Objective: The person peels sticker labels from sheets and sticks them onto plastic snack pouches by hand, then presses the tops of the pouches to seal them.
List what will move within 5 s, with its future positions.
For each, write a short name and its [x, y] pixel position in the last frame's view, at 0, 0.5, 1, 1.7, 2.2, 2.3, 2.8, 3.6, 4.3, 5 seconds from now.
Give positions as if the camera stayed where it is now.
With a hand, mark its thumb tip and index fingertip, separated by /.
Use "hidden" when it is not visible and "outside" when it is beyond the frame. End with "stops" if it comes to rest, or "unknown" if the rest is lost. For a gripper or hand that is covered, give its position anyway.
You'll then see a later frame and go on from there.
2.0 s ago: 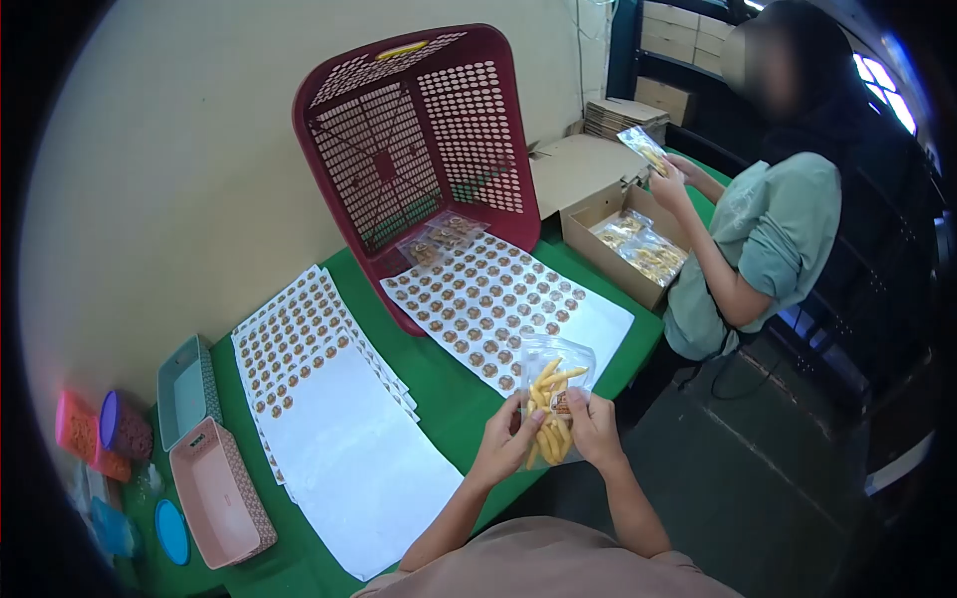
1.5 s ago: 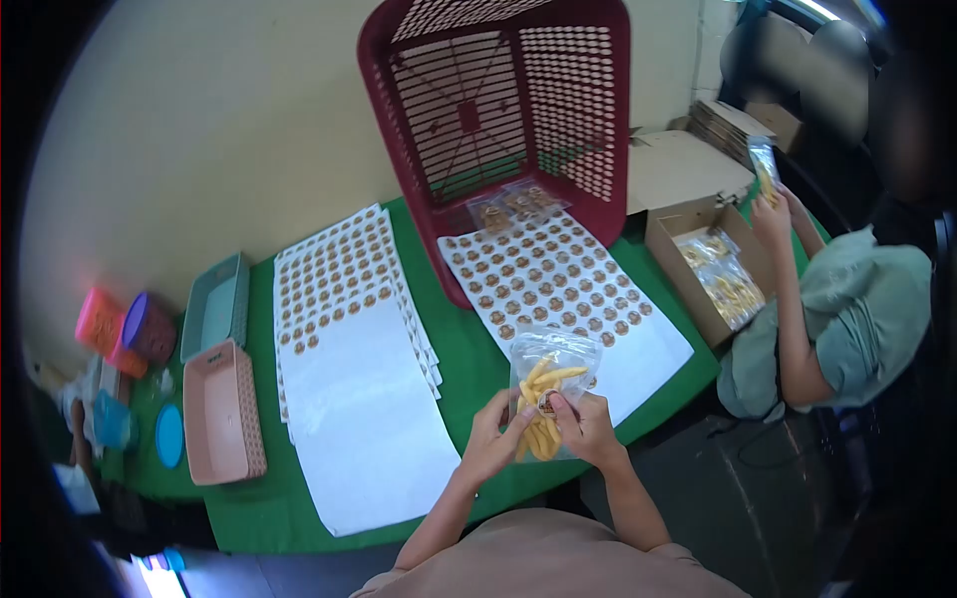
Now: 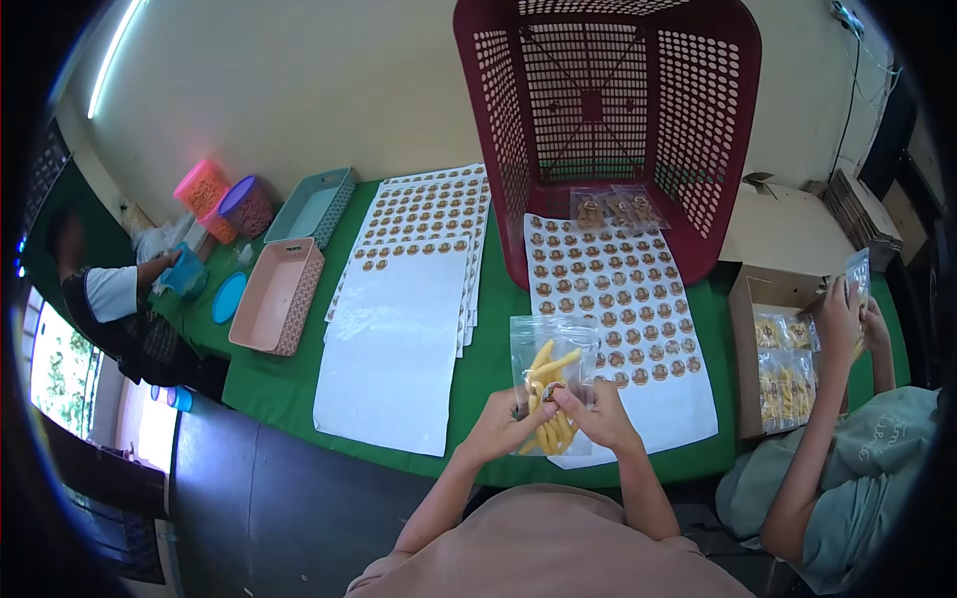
clear pouch of yellow snack sticks: [552, 387] [546, 387] [529, 369] [528, 394] [514, 405] [512, 405] [515, 443] [523, 439] [529, 455] [511, 374]
left hand: [555, 409]/[552, 406] [542, 403]/[542, 392] [532, 386]/[531, 368] [517, 376]/[521, 363] [501, 363]/[507, 358] [498, 363]/[505, 359] [522, 392]/[523, 396] [511, 396]/[517, 396] [505, 432]/[490, 423] [512, 396]/[488, 342]
right hand: [557, 397]/[554, 395] [541, 383]/[539, 371] [541, 383]/[539, 361] [531, 413]/[535, 400] [507, 415]/[511, 399] [504, 416]/[507, 402] [532, 397]/[525, 381] [542, 391]/[534, 384] [557, 437]/[560, 434] [534, 429]/[518, 402]

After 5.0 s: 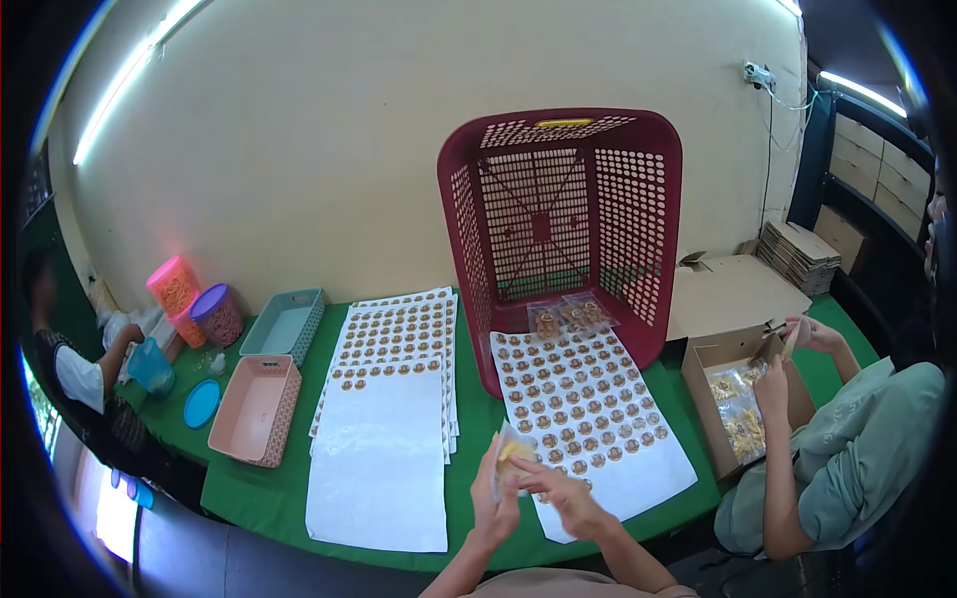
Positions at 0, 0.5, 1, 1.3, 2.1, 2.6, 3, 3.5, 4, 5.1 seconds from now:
clear pouch of yellow snack sticks: [514, 457] [524, 510] [550, 476] [553, 425] [535, 416] [541, 448] [546, 477] [568, 506] [581, 445] [600, 352]
left hand: [519, 474]/[489, 437] [528, 483]/[525, 483] [528, 441]/[523, 453] [529, 407]/[516, 396] [532, 395]/[527, 396] [543, 439]/[532, 431] [540, 455]/[533, 447] [557, 475]/[560, 475] [586, 436]/[580, 436] [479, 460]/[480, 457]
right hand: [543, 493]/[523, 478] [537, 490]/[526, 484] [558, 428]/[548, 435] [580, 372]/[565, 383] [541, 400]/[543, 404] [551, 438]/[554, 448] [557, 471]/[561, 480] [573, 468]/[565, 468] [592, 424]/[590, 417] [612, 344]/[626, 333]

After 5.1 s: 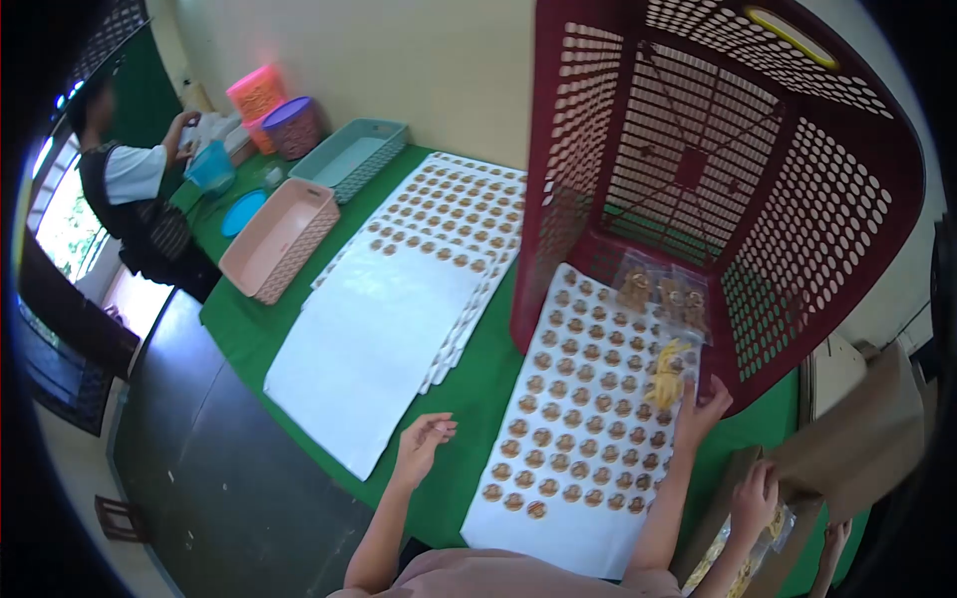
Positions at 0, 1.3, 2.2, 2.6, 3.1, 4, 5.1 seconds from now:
round brown sticker label: [374, 245] [374, 245] [374, 245] [374, 245] [374, 245] [377, 242] [295, 305]
left hand: [442, 425]/[449, 418] [320, 464]/[316, 438] [317, 351]/[326, 331] [330, 327]/[335, 303] unknown
right hand: [687, 381]/[711, 378] [332, 458]/[340, 437] [352, 275]/[362, 264] [359, 265]/[369, 251] [357, 264]/[368, 250] [358, 265]/[371, 241] [288, 341]/[286, 320]

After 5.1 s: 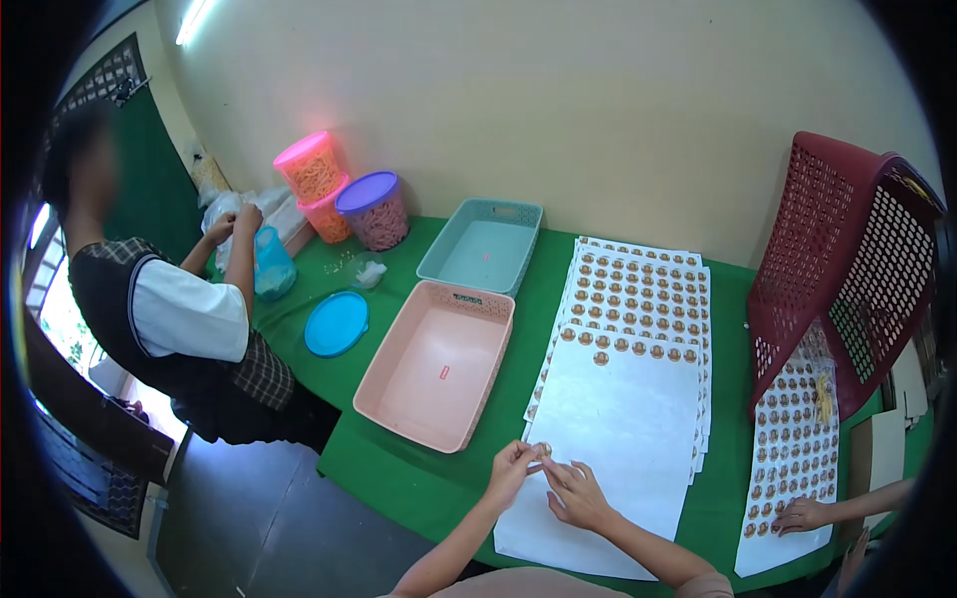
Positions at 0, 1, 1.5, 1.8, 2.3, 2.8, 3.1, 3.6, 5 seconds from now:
mostly empty white sticker sheet: [610, 453] [610, 453] [608, 460] [610, 455] [596, 404] [567, 379] [592, 383] [633, 441] [625, 455]
round brown sticker label: [541, 451] [551, 535] [691, 512] [705, 519] [730, 454] [736, 437] [734, 446] [718, 527] [677, 546]
left hand: [535, 449]/[536, 455] [548, 541]/[548, 530] [508, 512]/[497, 490] [525, 517]/[520, 490] [512, 477]/[510, 454] [516, 477]/[509, 455] [525, 479]/[518, 457] [549, 510]/[548, 490] [435, 434]/[485, 407]
right hand: [552, 495]/[547, 474] [553, 545]/[557, 541] [638, 540]/[691, 522] [667, 535]/[707, 524] [700, 473]/[729, 454] [711, 462]/[742, 435] [707, 475]/[739, 449] [684, 552]/[721, 529] [683, 551]/[682, 551]

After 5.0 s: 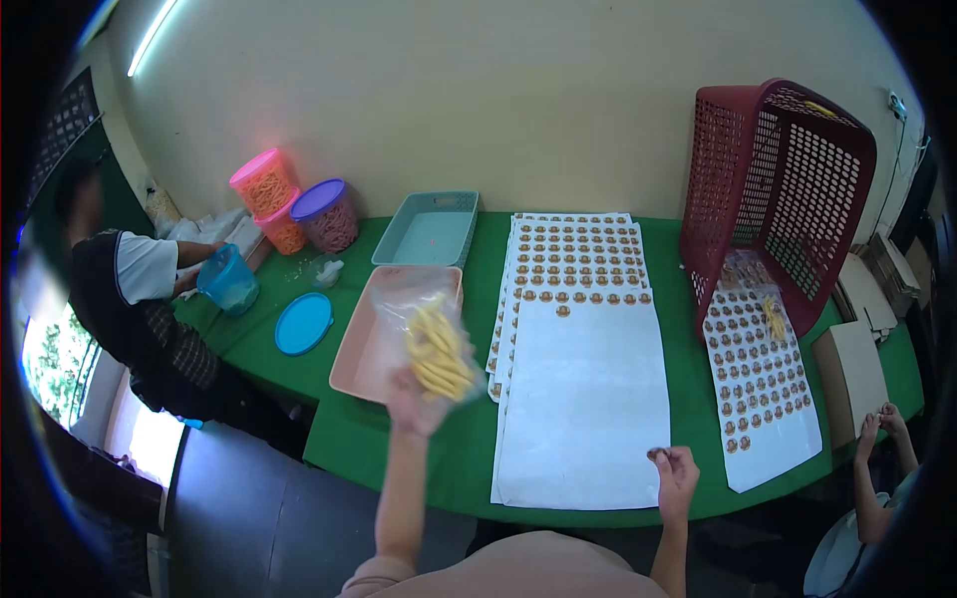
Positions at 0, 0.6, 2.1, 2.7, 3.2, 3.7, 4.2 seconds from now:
clear pouch of yellow snack sticks: [429, 341] [563, 447] [576, 456] [571, 454] [570, 471] [502, 542] [533, 597]
round brown sticker label: [655, 454] [582, 459] [584, 459] [580, 457] [576, 470] [504, 543] [533, 597]
left hand: [404, 364]/[443, 337] [561, 462]/[557, 435] [577, 467]/[574, 447] [574, 464]/[570, 446] [572, 477]/[568, 458] [500, 547]/[497, 534] [521, 594]/[516, 578]
right hand: [661, 456]/[661, 456] [591, 462]/[586, 455] [594, 462]/[604, 445] [589, 450]/[605, 443] [585, 469]/[594, 477] [502, 550]/[500, 532] outside/[530, 595]

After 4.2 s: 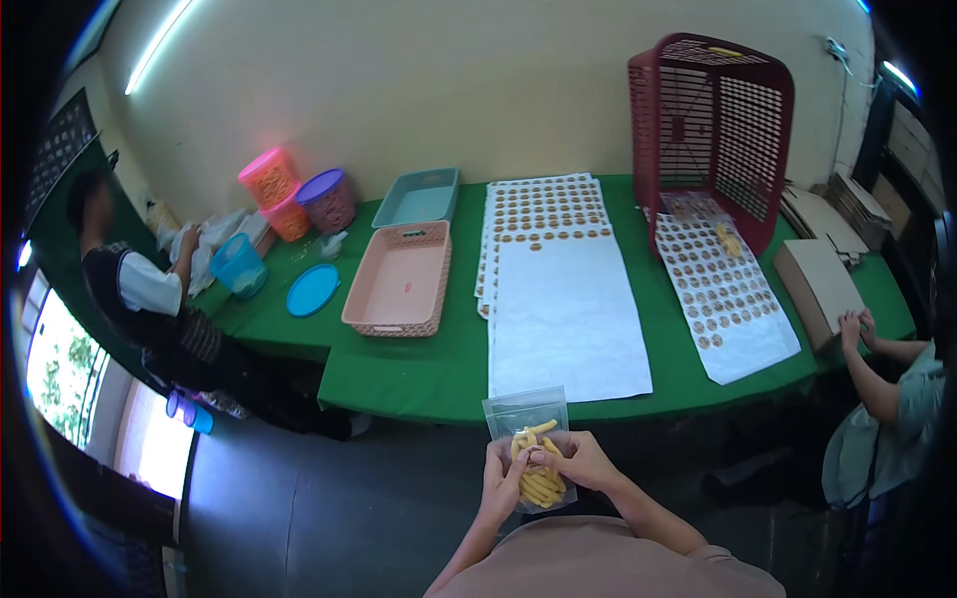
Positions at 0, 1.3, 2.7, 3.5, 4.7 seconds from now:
clear pouch of yellow snack sticks: [534, 453] [724, 370] [720, 346] [718, 359] [711, 335]
round brown sticker label: [534, 453] [723, 371] [720, 351] [724, 360] [711, 338]
left hand: [522, 453]/[516, 441] [707, 348]/[701, 346] [710, 312]/[709, 319] [709, 337]/[706, 335] [697, 313]/[696, 309]
right hand: [537, 453]/[531, 450] [729, 364]/[715, 364] [717, 350]/[707, 348] [715, 333]/[708, 332] [711, 314]/[715, 317]

